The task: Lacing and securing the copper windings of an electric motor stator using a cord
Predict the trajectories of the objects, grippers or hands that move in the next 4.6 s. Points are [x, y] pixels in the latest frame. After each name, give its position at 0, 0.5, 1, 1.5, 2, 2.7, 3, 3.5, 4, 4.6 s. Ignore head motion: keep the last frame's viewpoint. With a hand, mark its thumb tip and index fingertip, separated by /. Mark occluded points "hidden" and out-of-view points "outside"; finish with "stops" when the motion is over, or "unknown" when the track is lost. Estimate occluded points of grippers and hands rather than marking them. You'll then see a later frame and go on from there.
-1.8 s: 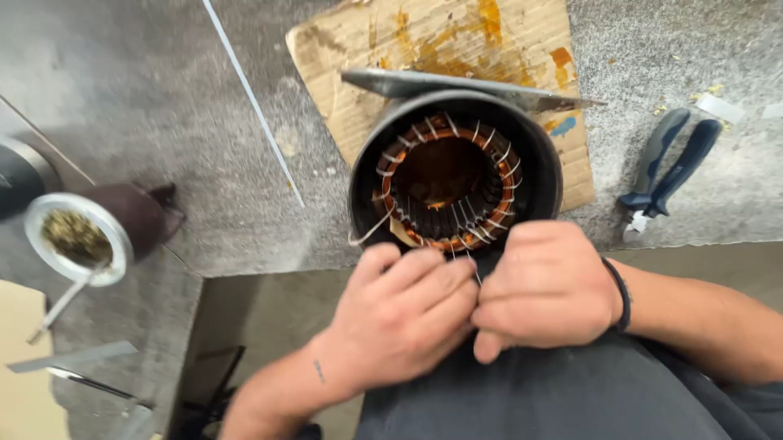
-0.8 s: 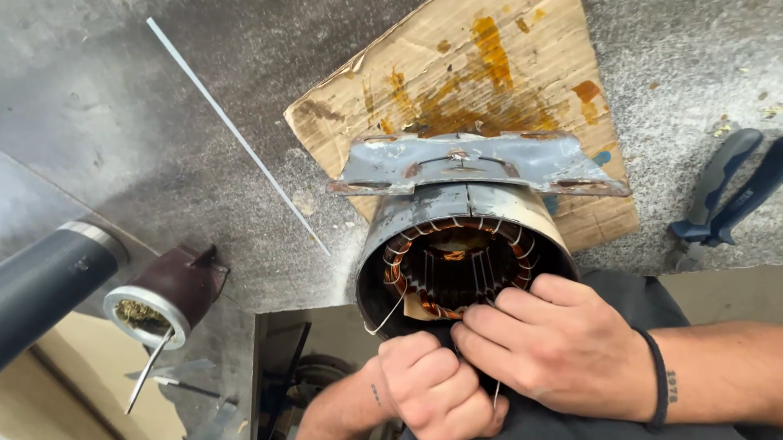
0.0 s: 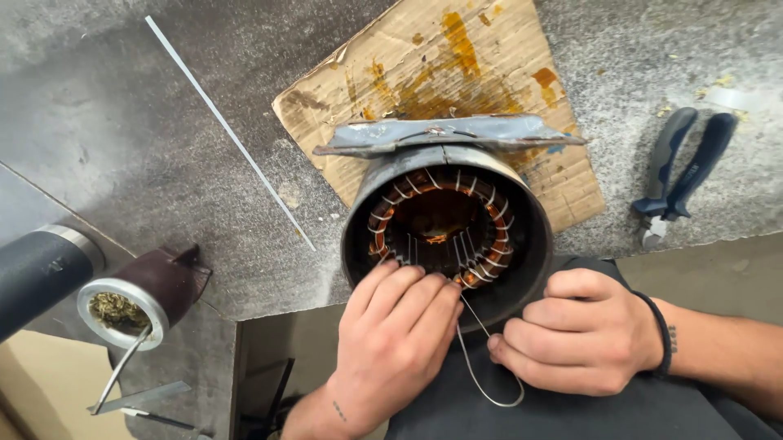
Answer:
electric motor stator in metal housing: [445, 226] [442, 240] [430, 236] [435, 236] [432, 231] [442, 231] [438, 230] [435, 230] [434, 222] [438, 221]
white lacing cord: [489, 394] [520, 387] [509, 335] [494, 331] [450, 292] [474, 340] [471, 340] [404, 288] [417, 293] [445, 305]
left hand: [460, 301]/[458, 291] [458, 302]/[441, 317] [450, 335]/[434, 316] [465, 342]/[433, 319] [477, 349]/[450, 293] [477, 335]/[456, 290] [471, 328]/[457, 290] [469, 325]/[459, 300] [468, 306]/[458, 289] [479, 307]/[467, 300]
right hand: [497, 355]/[502, 349] [548, 332]/[523, 314] [462, 276]/[485, 279] [460, 285]/[490, 273] [467, 287]/[484, 291] [500, 368]/[514, 368] [494, 349]/[485, 361] [385, 286]/[402, 280] [384, 246]/[388, 293] [424, 300]/[433, 330]

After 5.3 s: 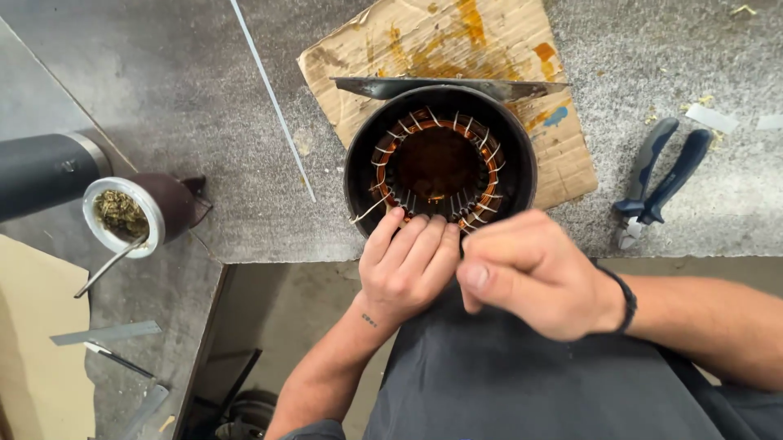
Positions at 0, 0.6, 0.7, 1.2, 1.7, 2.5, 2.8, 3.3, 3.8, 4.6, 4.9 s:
electric motor stator in metal housing: [439, 165] [440, 166] [442, 163] [429, 165] [422, 160] [426, 160] [428, 164] stops
white lacing cord: [465, 240] [462, 230] [464, 235] [509, 322] [504, 317] [453, 228] [458, 234] [456, 239] [439, 221] [440, 232] [436, 227]
left hand: [459, 239]/[452, 231] [450, 231]/[459, 224] [450, 236]/[458, 226] [437, 233]/[443, 228] [436, 226]/[435, 234] [437, 232]/[433, 239] [440, 228]/[438, 237] [431, 241]/[439, 241] [441, 237]/[438, 245] [436, 237]/[433, 256] [439, 240]/[438, 246]
right hand: [463, 265]/[477, 312] [492, 316]/[515, 327] [489, 342]/[498, 332] [455, 231]/[472, 220] [459, 216]/[486, 225] [463, 228]/[479, 230] [469, 262]/[469, 219] [468, 283]/[486, 240] [434, 234]/[457, 228] [455, 232]/[456, 239] [457, 236]/[463, 252]

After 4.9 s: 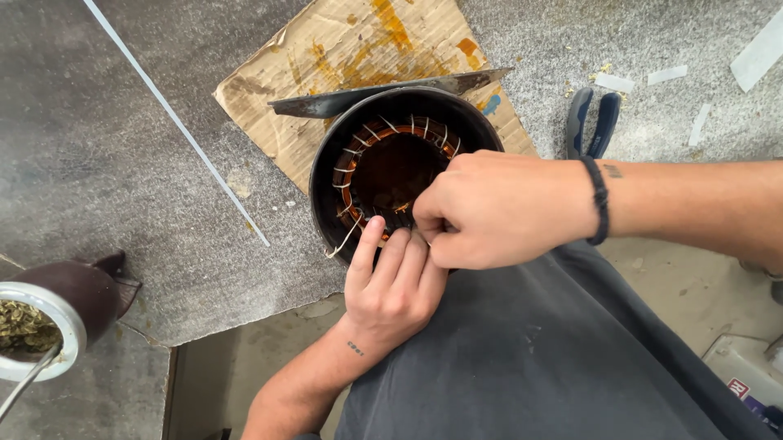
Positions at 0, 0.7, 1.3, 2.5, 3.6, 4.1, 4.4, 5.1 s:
electric motor stator in metal housing: [404, 171] [404, 174] [399, 173] [411, 168] [403, 161] [404, 156] [398, 150] [387, 158]
white lacing cord: [422, 235] [456, 241] [414, 223] hidden [444, 216] [447, 210] [439, 209] [454, 245]
left hand: [434, 246]/[431, 253] [434, 237]/[438, 234] [437, 239]/[436, 238] [442, 246]/[438, 242] [428, 232]/[424, 217] [418, 218]/[417, 208] [409, 222]/[419, 212] [415, 234]/[415, 216]
right hand: [448, 237]/[456, 252] [441, 224]/[464, 216] [412, 211]/[436, 235] [391, 214]/[427, 237] [487, 343]/[464, 309] [493, 329]/[469, 303] [485, 340]/[461, 306] [516, 350]/[501, 301]

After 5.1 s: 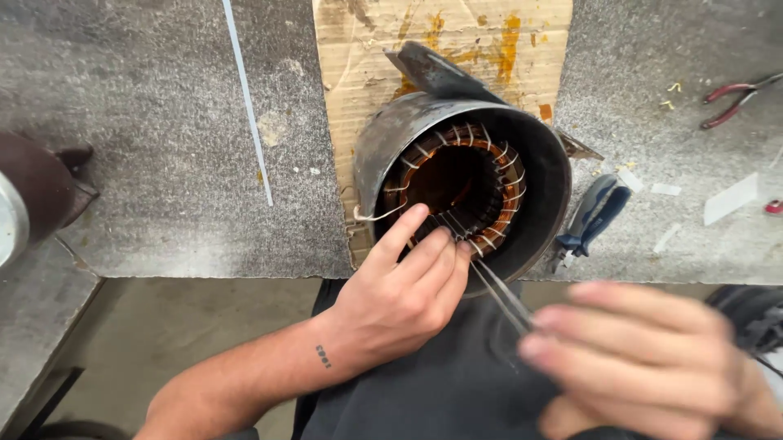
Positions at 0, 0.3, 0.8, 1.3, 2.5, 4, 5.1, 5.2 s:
electric motor stator in metal housing: [462, 183] [452, 186] [445, 184] [456, 185] [471, 192] [479, 194] [473, 196] [469, 197]
white lacing cord: [502, 293] [528, 344] [515, 335] [511, 316] [496, 284] hidden [541, 295] [550, 322]
left hand: [466, 268]/[464, 248] [459, 272]/[461, 251] [454, 277]/[457, 253] [458, 278]/[462, 250] [466, 276]/[472, 250] [498, 290]/[481, 259] [482, 274]/[480, 262] [479, 275]/[476, 264]
right hand: [539, 415]/[536, 363] [487, 267]/[503, 245] [486, 253]/[496, 252] [489, 246]/[501, 256] [515, 312]/[511, 304] [522, 306]/[520, 322] [609, 432]/[605, 320] [579, 298]/[566, 254]

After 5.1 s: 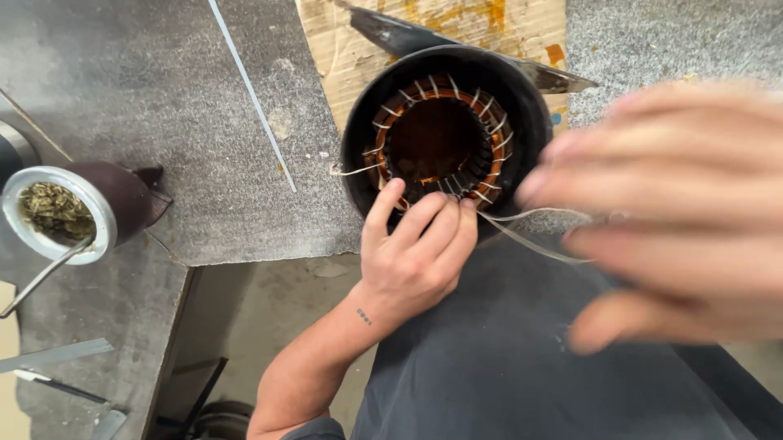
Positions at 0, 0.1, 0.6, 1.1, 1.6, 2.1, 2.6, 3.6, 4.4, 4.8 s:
electric motor stator in metal housing: [445, 139] [442, 142] [427, 137] [434, 136] [438, 139] [442, 137] [438, 133] [446, 140] [426, 132] [416, 128]
white lacing cord: [538, 232] [550, 259] [557, 271] [556, 261] [547, 257] [470, 208] [461, 199] hidden hidden hidden
left hand: [464, 217]/[471, 208] [462, 219]/[466, 211] [453, 222]/[458, 213] [455, 219]/[459, 223] [459, 215]/[463, 214] [461, 211]/[459, 225] [463, 227]/[461, 226] [477, 227]/[472, 215] [427, 215]/[443, 199] [470, 233]/[430, 216]
right hand: [588, 361]/[588, 241] [540, 216]/[524, 173] [477, 193]/[510, 198] [461, 208]/[504, 178] [476, 200]/[504, 185] [495, 220]/[500, 231] [450, 221]/[528, 230] [389, 93]/[377, 136] [369, 83]/[397, 144] [411, 179]/[452, 219]

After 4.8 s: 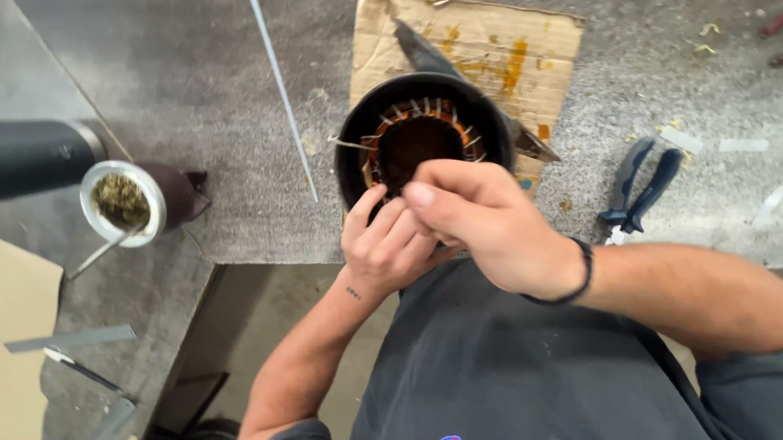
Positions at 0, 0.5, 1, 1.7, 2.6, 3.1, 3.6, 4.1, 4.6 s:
white lacing cord: hidden [435, 234] [440, 219] [475, 239] [448, 227] [452, 222] [433, 214] [427, 209] [444, 247]
left hand: [463, 243]/[431, 229] [444, 246]/[417, 230] [429, 208]/[434, 205] [414, 220]/[427, 202] [426, 212]/[424, 207] [427, 221]/[432, 209] [450, 234]/[433, 225] [446, 240]/[426, 239] [443, 233]/[445, 207]
right hand: [413, 190]/[445, 226] [445, 262]/[472, 293] [475, 292]/[501, 307] [453, 197]/[462, 175] [466, 220]/[460, 181] [474, 218]/[469, 227] [431, 224]/[436, 217] [440, 245]/[454, 230] [449, 291]/[503, 273]

